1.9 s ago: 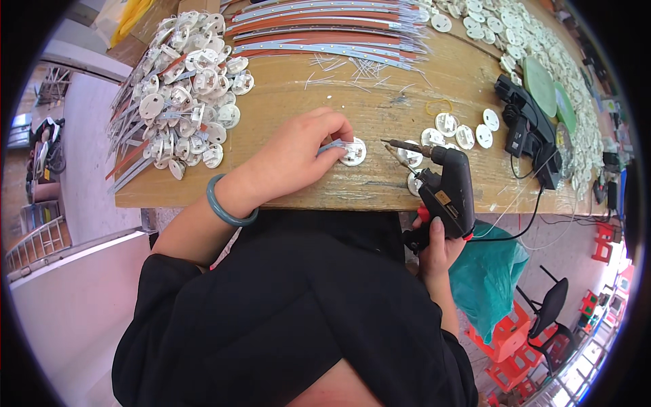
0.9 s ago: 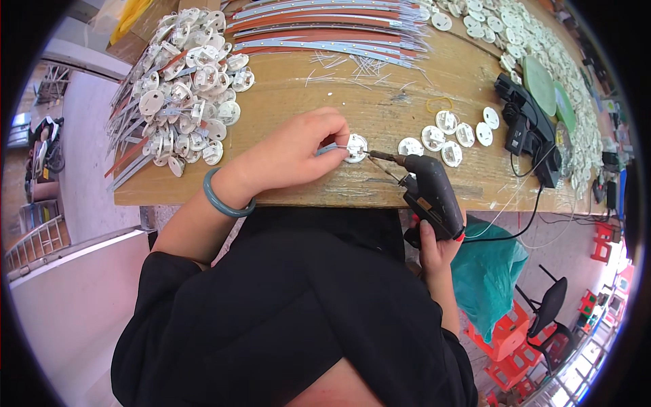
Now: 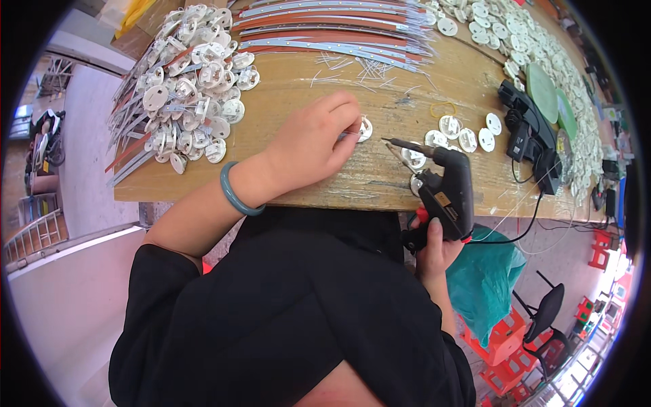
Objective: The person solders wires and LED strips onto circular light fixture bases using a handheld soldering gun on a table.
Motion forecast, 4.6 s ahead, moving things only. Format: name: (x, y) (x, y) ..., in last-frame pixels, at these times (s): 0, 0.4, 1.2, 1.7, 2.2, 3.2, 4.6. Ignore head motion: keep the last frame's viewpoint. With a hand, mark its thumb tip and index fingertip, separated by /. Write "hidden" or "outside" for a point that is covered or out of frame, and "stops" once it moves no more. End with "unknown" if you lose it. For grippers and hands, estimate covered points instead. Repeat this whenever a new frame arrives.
black soldering gun: (450, 193) (423, 193) (427, 194) (422, 193) (417, 193) hidden (421, 195)
right hand: (430, 220)/(440, 201) (406, 222)/(426, 205) (407, 220)/(428, 202) (404, 220)/(425, 203) (402, 219)/(424, 202) unknown

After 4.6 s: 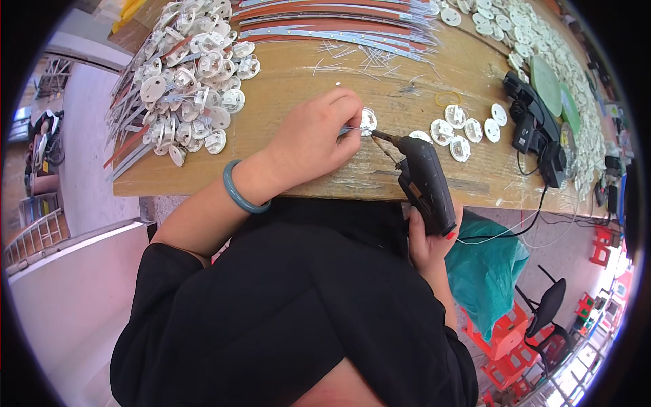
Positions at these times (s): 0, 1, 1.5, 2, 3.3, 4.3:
black soldering gun: (426, 185) (446, 184) (454, 178) (448, 164) (436, 166) (443, 167)
thin LED strip with wires: (344, 130) (342, 132) (310, 147) (278, 164) (272, 168) (272, 167)
left hand: (352, 131)/(347, 127) (353, 131)/(347, 128) (356, 122)/(358, 115) (359, 111)/(356, 108) (359, 117)/(351, 114) (359, 118)/(350, 115)
right hand: (408, 212)/(431, 195) (426, 208)/(445, 191) (432, 205)/(451, 184) (432, 194)/(439, 177) (417, 197)/(435, 180) (422, 196)/(439, 181)

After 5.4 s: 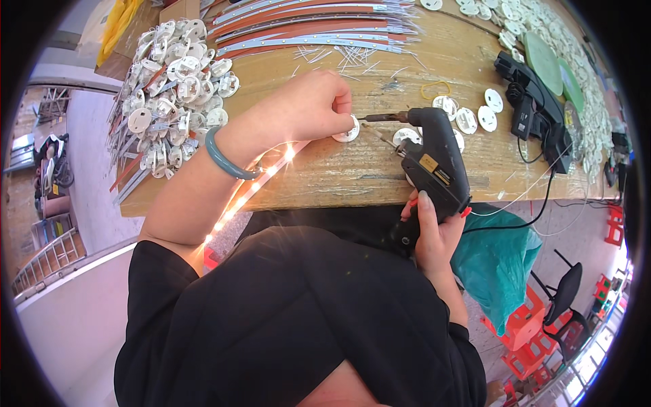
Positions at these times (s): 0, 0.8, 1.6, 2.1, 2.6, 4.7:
black soldering gun: (436, 164) (430, 164) (432, 162) (432, 161) (459, 165) (458, 163)
round white light base: (347, 129) (345, 128) (343, 125) (343, 125) (324, 81) (322, 144)
thin LED strip with wires: (260, 181) (326, 128) (323, 133) (322, 132) (244, 193) (239, 214)
left hand: (343, 119)/(333, 117) (347, 143)/(340, 117) (343, 137)/(335, 118) (342, 138)/(340, 116) (306, 109)/(319, 91) unknown
right hand: (417, 196)/(430, 178) (413, 196)/(428, 180) (416, 194)/(428, 180) (417, 194)/(427, 179) (444, 194)/(438, 180) (442, 191)/(439, 177)

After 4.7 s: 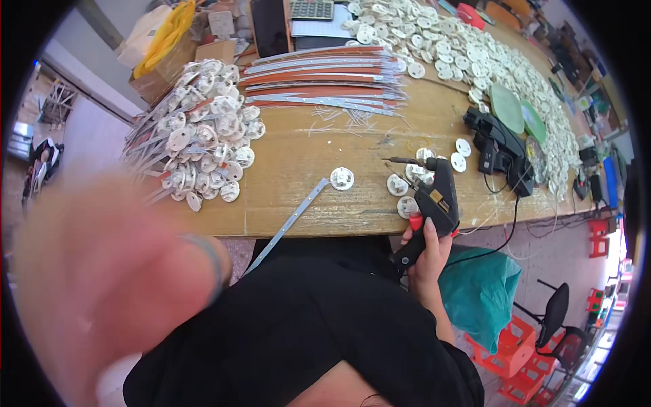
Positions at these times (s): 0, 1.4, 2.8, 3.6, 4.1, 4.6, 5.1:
black soldering gun: (438, 197) (447, 201) (443, 202) (418, 211) (418, 211) (416, 210) (431, 203)
left hand: (70, 366)/(79, 369) (249, 282)/(236, 269) (351, 169)/(347, 166) (345, 189)/(350, 175) (347, 189)/(350, 174) (346, 189)/(350, 174) (333, 193)/(326, 175)
right hand: (427, 221)/(424, 211) (437, 222)/(432, 211) (432, 225)/(425, 212) (407, 237)/(422, 218) (407, 237)/(420, 217) (407, 235)/(421, 217) (421, 228)/(423, 209)

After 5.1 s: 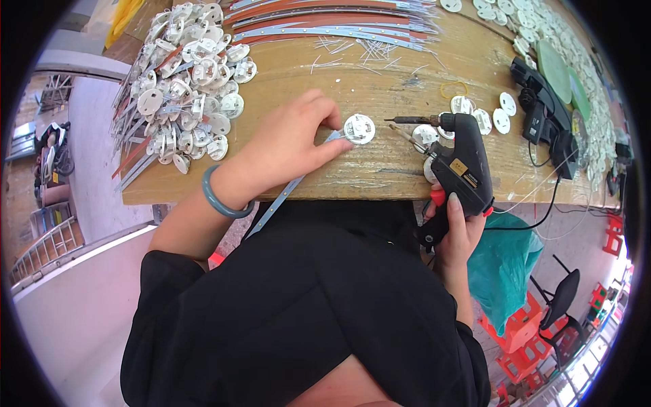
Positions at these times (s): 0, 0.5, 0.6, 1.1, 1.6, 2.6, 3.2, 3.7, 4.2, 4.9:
black soldering gun: (464, 168) (458, 168) (455, 168) (453, 168) (448, 168) (438, 167) (437, 167) (448, 171) stops
round white light base: (359, 129) (365, 131) (367, 132) (373, 133) (375, 135) (378, 134) (377, 135) (378, 135) (376, 134) (372, 133)
thin LED strip with wires: (290, 188) (310, 161) (314, 155) (336, 125) (320, 129) (286, 138) (282, 139) (283, 139) (282, 139) (349, 117)
left hand: (341, 145)/(332, 123) (354, 138)/(348, 130) (358, 135)/(354, 127) (358, 130)/(354, 125) (359, 129)/(353, 124) (361, 130)/(352, 124) (360, 130)/(351, 123) (363, 131)/(352, 123) (360, 129)/(351, 123) (356, 127)/(350, 123)
right hand: (449, 197)/(453, 173) (443, 197)/(450, 172) (439, 198)/(449, 174) (436, 199)/(451, 176) (432, 199)/(446, 179) (423, 203)/(438, 178) (422, 202)/(438, 178) (430, 204)/(444, 180) stops

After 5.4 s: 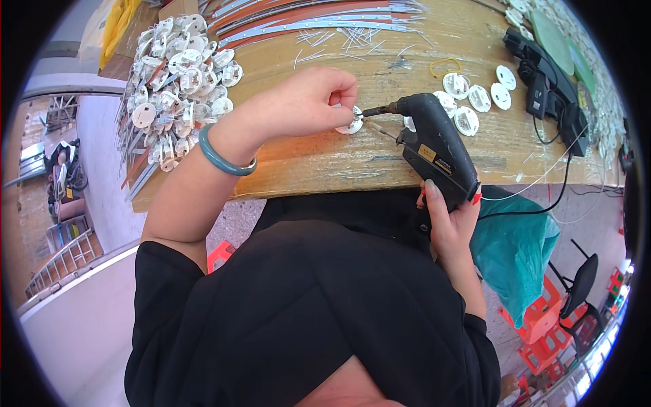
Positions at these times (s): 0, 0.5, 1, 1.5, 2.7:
black soldering gun: (438, 150) (449, 151) (467, 148) (536, 118) (464, 80)
thin LED strip with wires: (337, 106) (337, 105) (338, 105) (331, 112) (256, 214)
right hand: (424, 188)/(439, 162) (431, 187)/(445, 162) (454, 183)/(454, 161) (528, 155)/(515, 135) (394, 150)/(410, 102)

